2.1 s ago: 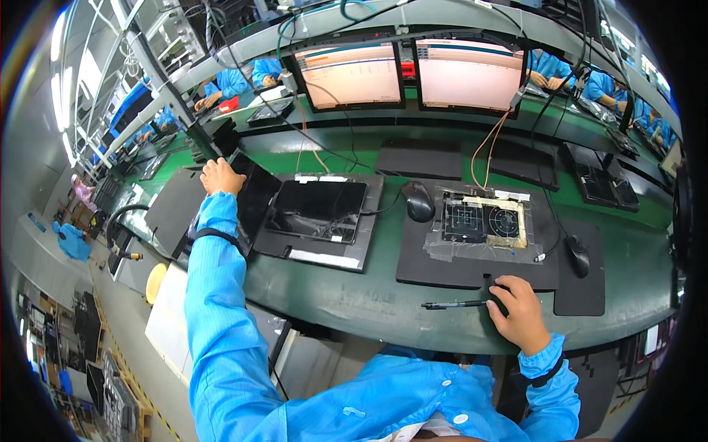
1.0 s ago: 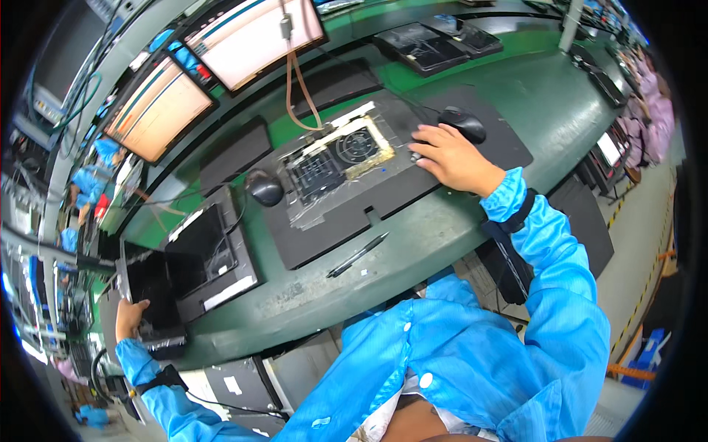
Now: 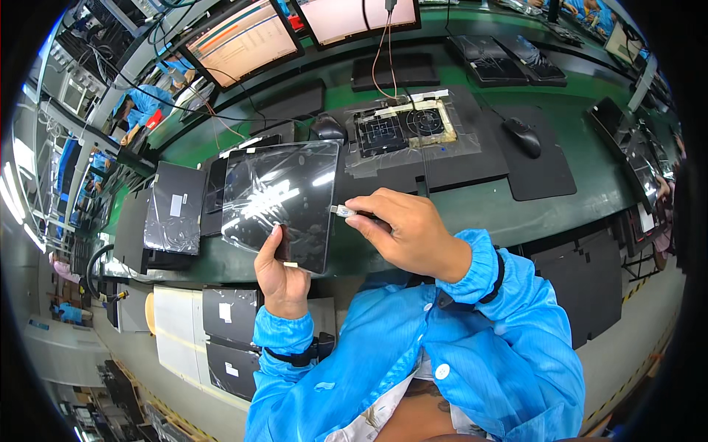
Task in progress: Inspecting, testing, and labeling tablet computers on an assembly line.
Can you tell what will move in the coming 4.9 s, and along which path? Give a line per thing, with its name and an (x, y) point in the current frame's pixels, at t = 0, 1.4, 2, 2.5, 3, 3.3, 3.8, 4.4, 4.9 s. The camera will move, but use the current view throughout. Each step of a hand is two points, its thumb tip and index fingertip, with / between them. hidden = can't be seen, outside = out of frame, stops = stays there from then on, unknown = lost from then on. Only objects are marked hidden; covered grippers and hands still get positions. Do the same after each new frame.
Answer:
film-wrapped tablet: (280, 204) (426, 141) (412, 141) (418, 135) stops
film-wrapped tablet: (531, 59) (531, 59) (531, 59) (531, 59) (489, 45) (486, 46) (492, 40) (584, 70) (640, 155)
film-wrapped tablet: (485, 59) (485, 59) (485, 59) (485, 59) (436, 57) (433, 55) (437, 49) (534, 42) (606, 105)
black foam tray: (508, 64) (508, 64) (508, 64) (508, 64) (462, 53) (458, 53) (463, 47) (558, 62) (618, 137)
black USB cable with silver plug: (343, 211) (497, 125) (471, 125) stops
left hand: (274, 228)/(280, 213) (378, 174)/(354, 143) (374, 188)/(359, 152) (358, 220)/(356, 180) (361, 223)/(352, 184) (357, 221)/(347, 185) (363, 216)/(349, 183) (360, 218)/(349, 182) (362, 208)/(351, 178)
right hand: (354, 223)/(351, 204) (487, 135)/(476, 133) (455, 175)/(467, 136) (517, 81)/(517, 87) (503, 70)/(525, 74) (488, 65)/(509, 78) (493, 52)/(486, 59) (608, 108)/(603, 105) (650, 185)/(644, 190)

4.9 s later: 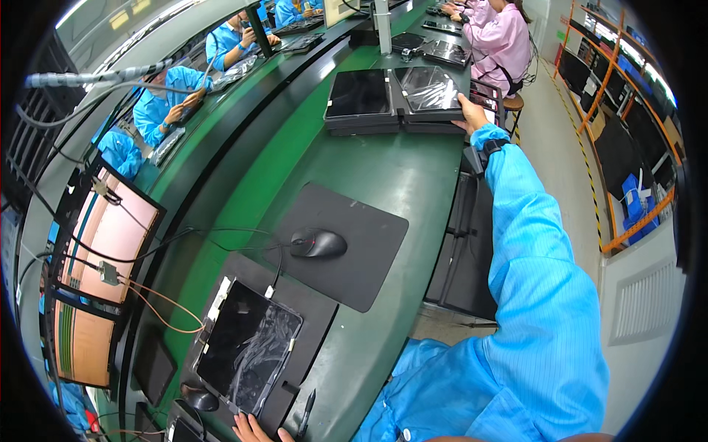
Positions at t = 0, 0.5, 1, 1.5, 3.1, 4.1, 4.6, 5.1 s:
film-wrapped tablet: (428, 90) (421, 97) (415, 114) (429, 101) hidden (407, 138) stops
film-wrapped tablet: (360, 94) (355, 99) (342, 100) (363, 92) hidden (333, 119) stops
black foam tray: (395, 104) (389, 106) (375, 118) (396, 108) hidden (371, 144) stops
left hand: (279, 428)/(248, 415) (276, 426)/(246, 417) (280, 428)/(249, 417) (294, 422)/(257, 414) outside outside outside outside
right hand: (456, 91)/(454, 99) (438, 105)/(444, 119) (444, 109)/(449, 118) (453, 86)/(446, 89) (203, 426)/(196, 417) (210, 406)/(184, 388) (207, 411)/(185, 395) (351, 336)/(336, 316)

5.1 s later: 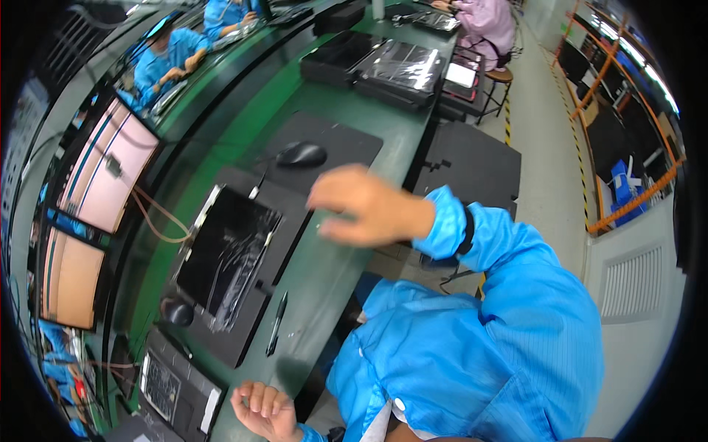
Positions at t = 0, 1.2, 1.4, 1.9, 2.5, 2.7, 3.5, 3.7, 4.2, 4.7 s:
film-wrapped tablet: (400, 64) (381, 58) (368, 82) (245, 434) (205, 428) (207, 424) (172, 385) (170, 388) (176, 380) (171, 386)
black USB cable with silver plug: (186, 352) (186, 352) (186, 352) (186, 352) (194, 393) (199, 399) (176, 357) (176, 357) (176, 357) hidden
left hand: (227, 394)/(238, 400) (261, 356)/(289, 346) (247, 341)/(300, 313) outside/(248, 435) (222, 441)/(210, 429) (223, 438)/(211, 426) (174, 389)/(174, 377) (179, 393)/(191, 382) (205, 396)/(178, 406) (201, 410)/(178, 418)
right hand: (339, 224)/(327, 201) (412, 62)/(411, 51) (425, 102)/(419, 92) (213, 346)/(203, 341) (200, 388)/(193, 382) (207, 395)/(199, 389) (205, 378)/(187, 381) (206, 373)/(189, 378) (219, 370)/(207, 373) (209, 350)/(206, 341)

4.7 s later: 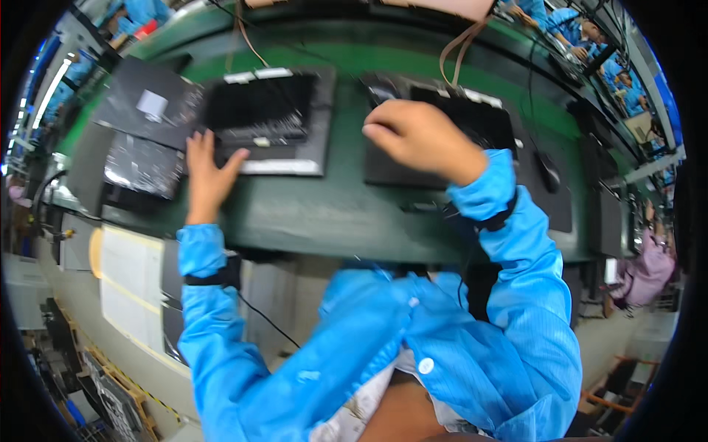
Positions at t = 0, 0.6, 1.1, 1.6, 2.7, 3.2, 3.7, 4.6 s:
black foam tray: (574, 305) (574, 305) (574, 305) (574, 305) (574, 305) (551, 314) (608, 289) (192, 319)
black pen: hidden (362, 224) (211, 309) (209, 312) (367, 219) stops
left hand: (244, 155)/(213, 133) (211, 354)/(188, 351) (222, 354)/(198, 350) (222, 355)/(199, 351) (169, 263)/(149, 256) (354, 237)/(357, 216) (299, 338)/(357, 266) (217, 329)/(234, 322)
right hand: (377, 144)/(380, 137) (334, 253)/(337, 243) (204, 321)/(202, 316) (201, 323)/(201, 319) (506, 307)/(537, 292) (519, 318)/(538, 304) (587, 377)/(603, 373) (355, 280)/(342, 268)

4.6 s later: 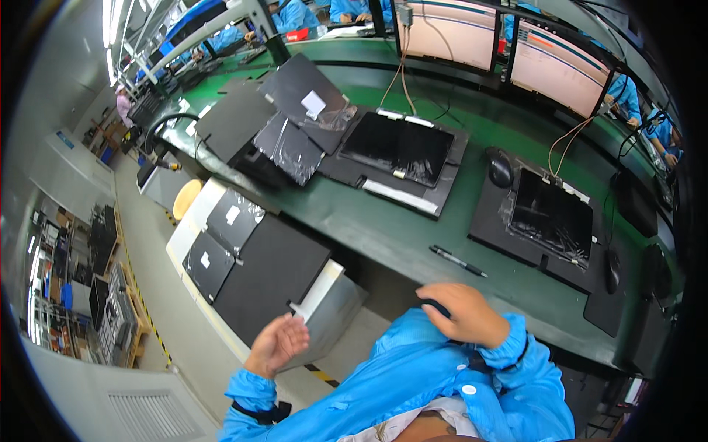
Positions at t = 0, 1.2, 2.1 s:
film-wrapped tablet: (309, 102) (280, 262) (297, 265)
left hand: (281, 308)/(299, 309) (236, 252)/(242, 250) (305, 230)/(302, 224)
right hand: (428, 310)/(423, 296) (480, 305)/(480, 300) (475, 305)/(477, 299)

